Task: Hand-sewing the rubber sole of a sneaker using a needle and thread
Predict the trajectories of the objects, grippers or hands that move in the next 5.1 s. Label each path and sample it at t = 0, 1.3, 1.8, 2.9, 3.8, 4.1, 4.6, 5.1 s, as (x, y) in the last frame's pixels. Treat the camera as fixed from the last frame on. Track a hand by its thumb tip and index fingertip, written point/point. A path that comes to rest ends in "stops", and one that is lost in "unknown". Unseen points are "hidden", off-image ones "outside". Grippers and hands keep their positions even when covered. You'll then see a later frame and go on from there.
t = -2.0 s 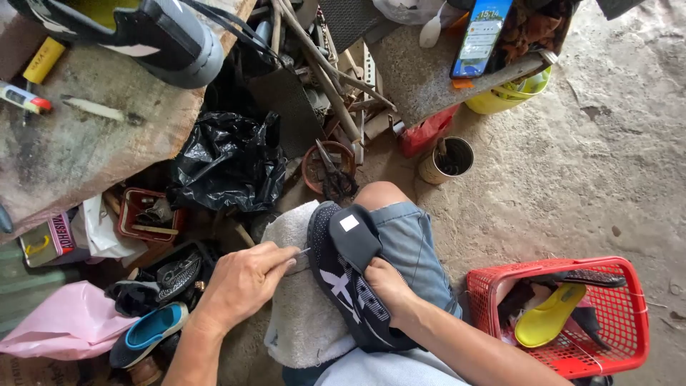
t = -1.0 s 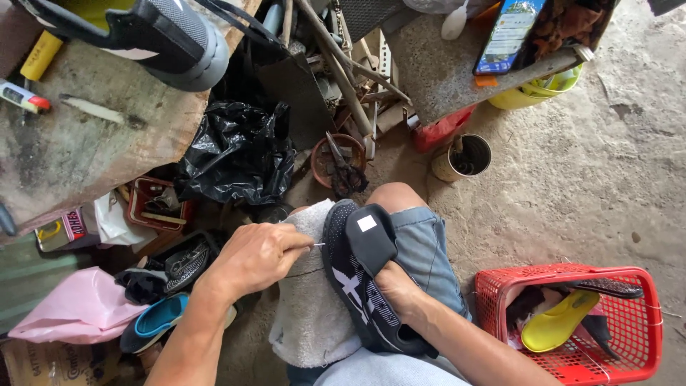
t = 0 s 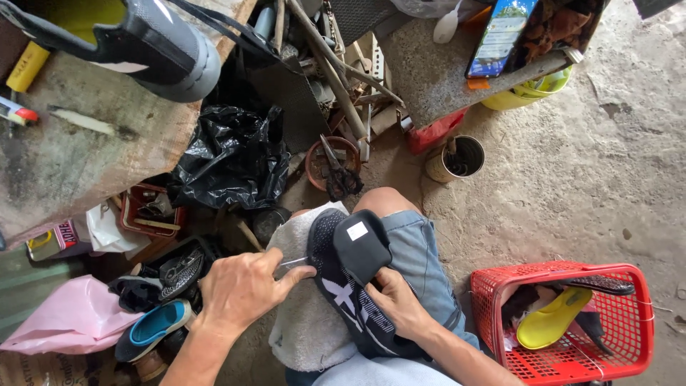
black sneaker with white logo: (356, 285) (369, 281) (370, 277) (374, 277) (365, 290) (372, 290) (368, 283) (368, 283)
sewing awl with wooden handle: (287, 264) hidden (303, 262) (281, 280) (211, 349) outside (246, 344) (295, 316)
black sewing thread: (300, 264) (310, 275) (315, 249) (306, 257) (291, 281) (284, 291) (286, 289) (314, 294)
left hand: (311, 274)/(265, 277) (295, 271)/(303, 269) (319, 253)/(317, 250) (296, 272)/(284, 240) (308, 265)/(310, 284) (222, 375)/outside (187, 372)/outside (332, 316)/(321, 285)
right hand: (361, 281)/(347, 271) (359, 283)/(353, 267) (360, 283)/(354, 261) (377, 296)/(381, 300) (317, 276)/(309, 229) (323, 278)/(317, 226) (409, 259)/(391, 242) (434, 320)/(419, 308)

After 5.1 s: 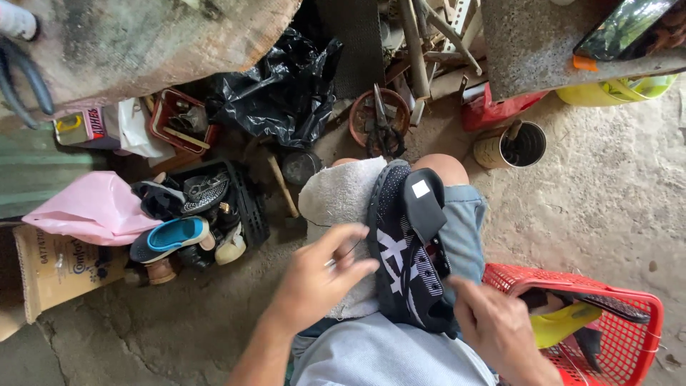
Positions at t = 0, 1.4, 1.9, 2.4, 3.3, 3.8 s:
black sneaker with white logo: (411, 244) (418, 251) (436, 255) stops
sewing awl with wooden handle: (334, 261) (359, 247) hidden hidden (379, 234) hidden
black sewing thread: (354, 244) (370, 220) (394, 236) (408, 216) (392, 203) hidden
left hand: (374, 270)/(367, 237) (354, 228)/(348, 229) (407, 258)/(400, 277) (404, 241)/(405, 255) (378, 212)/(372, 183) (439, 249)/(454, 234)
right hand: (461, 299)/(449, 284) (383, 232)/(403, 160) (403, 235)/(426, 165) (397, 237)/(425, 161) stops

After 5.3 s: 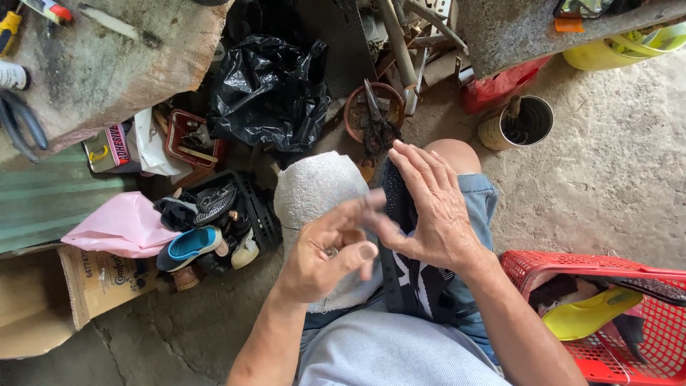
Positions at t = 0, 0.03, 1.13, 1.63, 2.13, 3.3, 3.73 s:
black sneaker with white logo: (412, 240) (411, 240) (410, 239) (410, 239) (389, 238) stops
sewing awl with wooden handle: (331, 252) (329, 250) hidden (347, 218) (106, 331) hidden hidden
black sewing thread: (367, 201) (368, 201) (356, 201) (369, 211) (321, 210) hidden hidden
left hand: (371, 243)/(381, 197) (371, 246)/(388, 212) (331, 199)/(343, 196) (370, 211)/(375, 208) (97, 315)/(86, 332) (337, 229)/(324, 196) (259, 217)/(278, 230)
right hand: (370, 228)/(389, 151) (370, 230)/(389, 151) (372, 226)/(391, 150) (370, 226)/(388, 150) (447, 245)/(447, 238) (507, 310)/(525, 328) (466, 241)/(439, 242)

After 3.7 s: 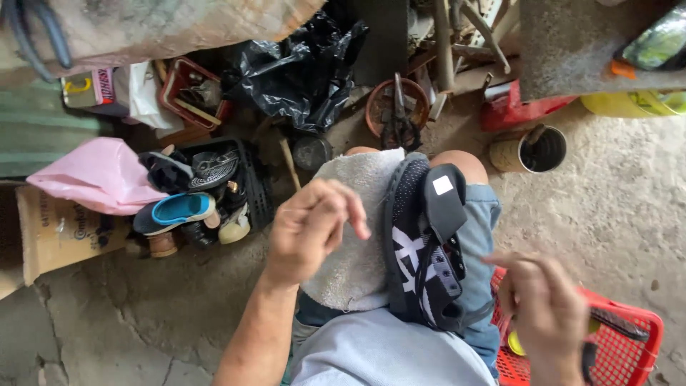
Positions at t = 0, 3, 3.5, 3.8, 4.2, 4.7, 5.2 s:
black sneaker with white logo: (426, 242) (450, 187) (423, 259) (422, 250) (422, 241) stops
sewing awl with wooden handle: hidden (320, 239) (325, 247) (360, 229) (369, 215) (376, 213) (374, 211)
left hand: (337, 204)/(354, 221) (321, 256)/(326, 228) (325, 273)/(337, 249) (339, 255)/(353, 233) (341, 243)/(361, 214) (346, 242)/(368, 213) (346, 240)/(367, 211)
right hand: (520, 263)/(489, 258) (457, 183)/(443, 181) (422, 252)/(443, 263) (420, 246)/(417, 244) (419, 246)/(415, 242) stops

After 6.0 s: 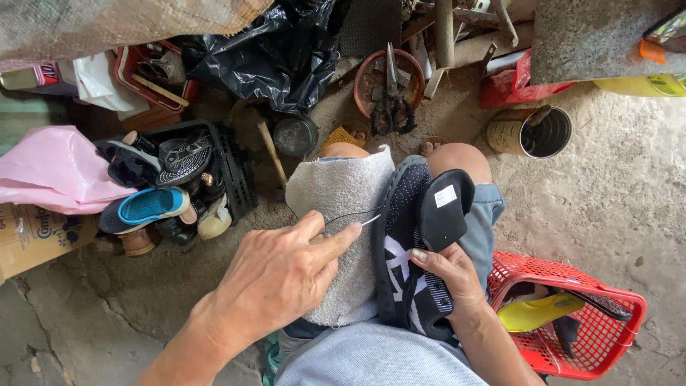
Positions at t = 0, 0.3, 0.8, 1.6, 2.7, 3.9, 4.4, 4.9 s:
black sneaker with white logo: (419, 250) (419, 249) (419, 248) (419, 250) (413, 271) (425, 254) stops
sewing awl with wooden handle: (362, 224) (363, 223) (378, 217) hidden (357, 229) hidden (377, 216) (376, 216)
left hand: (329, 256)/(355, 226) (330, 252)/(354, 224) (333, 238)/(376, 215) (351, 221)/(381, 211) (338, 240)/(361, 222) (364, 214)/(383, 221) (351, 218)/(362, 224) (368, 218)/(360, 219)
right hand: (414, 255)/(409, 241) (414, 255)/(412, 238) (417, 257)/(405, 241) (420, 254)/(409, 235) (516, 354)/(499, 348) (408, 252)/(400, 235) (413, 256)/(408, 249) (412, 262)/(408, 259)

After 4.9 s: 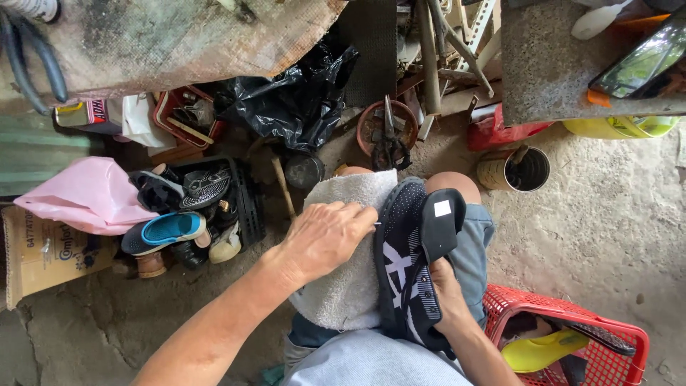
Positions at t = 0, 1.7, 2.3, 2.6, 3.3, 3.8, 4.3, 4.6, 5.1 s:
sewing awl with wooden handle: (375, 223) (318, 221) (303, 228) (324, 232) (328, 254) (331, 263) (348, 280) (358, 289) (373, 304)
black sewing thread: hidden hidden (356, 220) (355, 224) (361, 223) (345, 224) stops
left hand: (369, 224)/(362, 227) (328, 238)/(304, 235) (342, 234)/(318, 240) (338, 227)/(348, 217) (364, 244)/(360, 256) (365, 254)/(359, 268) (296, 254)/(285, 282) (307, 296)/(312, 309) (372, 289)/(377, 281)

